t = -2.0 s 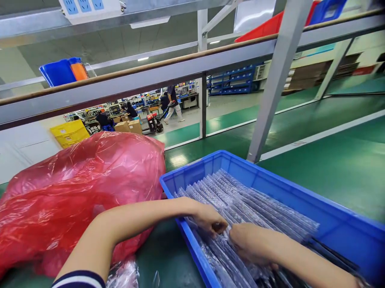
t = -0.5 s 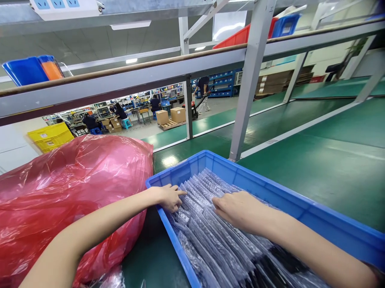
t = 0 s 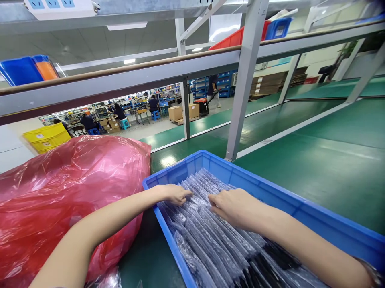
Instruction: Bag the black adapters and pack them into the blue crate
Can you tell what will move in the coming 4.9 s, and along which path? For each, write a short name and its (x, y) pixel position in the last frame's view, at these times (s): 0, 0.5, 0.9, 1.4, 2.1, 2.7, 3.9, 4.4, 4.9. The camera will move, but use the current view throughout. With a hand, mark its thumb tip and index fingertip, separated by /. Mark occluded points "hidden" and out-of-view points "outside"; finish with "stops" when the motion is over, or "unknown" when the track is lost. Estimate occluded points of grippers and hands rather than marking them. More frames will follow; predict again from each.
left hand: (184, 200)/(191, 196) (193, 200)/(193, 199) (199, 195)/(203, 193) (209, 194)/(216, 187) (204, 222)/(198, 224) (198, 260)/(195, 246) (215, 241)/(227, 230) (220, 236)/(234, 231) (235, 228)/(241, 225)
right hand: (215, 204)/(216, 204) (223, 187)/(228, 188) (224, 187)/(229, 188) (227, 187)/(233, 189) (226, 188)/(232, 190) (223, 190)/(228, 193) (224, 191)/(228, 194) (224, 192)/(228, 193) (226, 192)/(230, 191)

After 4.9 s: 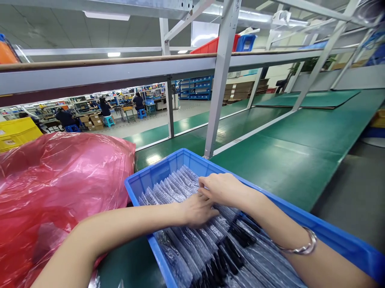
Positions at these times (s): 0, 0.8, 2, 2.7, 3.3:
right hand: (202, 187)/(206, 186) (206, 183)/(210, 182) (201, 177)/(207, 177) stops

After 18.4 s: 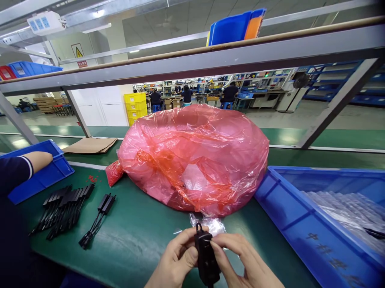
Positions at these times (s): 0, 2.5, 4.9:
left hand: (197, 247)/(207, 230) (143, 241)/(146, 237) (319, 177)/(318, 183)

